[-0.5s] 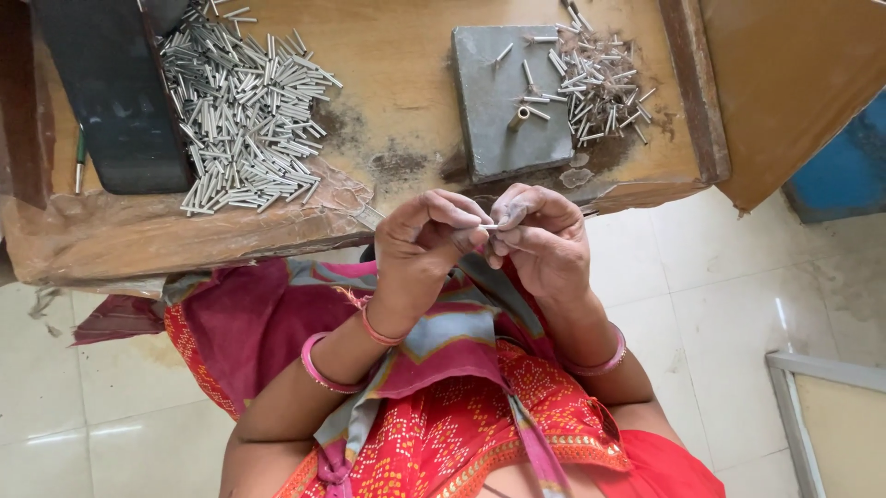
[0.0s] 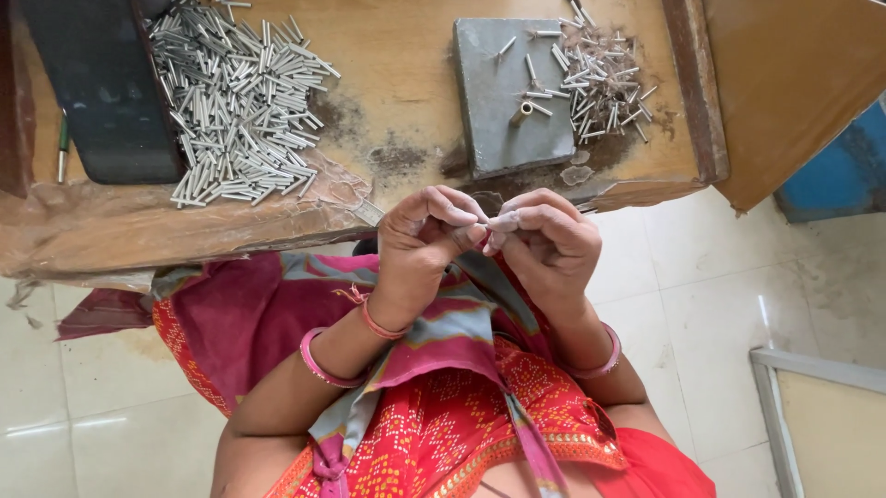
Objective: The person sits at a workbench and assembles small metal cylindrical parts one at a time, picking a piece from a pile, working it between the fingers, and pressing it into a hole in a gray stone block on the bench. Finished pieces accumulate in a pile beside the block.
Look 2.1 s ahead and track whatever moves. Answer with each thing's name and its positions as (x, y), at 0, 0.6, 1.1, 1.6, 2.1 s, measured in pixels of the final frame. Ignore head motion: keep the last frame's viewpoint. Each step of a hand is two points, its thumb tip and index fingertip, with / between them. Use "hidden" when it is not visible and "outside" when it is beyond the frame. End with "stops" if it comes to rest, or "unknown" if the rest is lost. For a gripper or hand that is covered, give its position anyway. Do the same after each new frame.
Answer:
small silver metal tube: (486, 224) (494, 230) (495, 240) (419, 200) (448, 224)
left hand: (479, 231)/(462, 227) (488, 239)/(476, 239) (495, 254)/(480, 247) (417, 205)/(404, 207) (441, 229)/(436, 225)
right hand: (502, 230)/(505, 225) (502, 238)/(505, 227) (501, 242)/(506, 235) (470, 190)/(471, 184) (458, 227)/(461, 205)

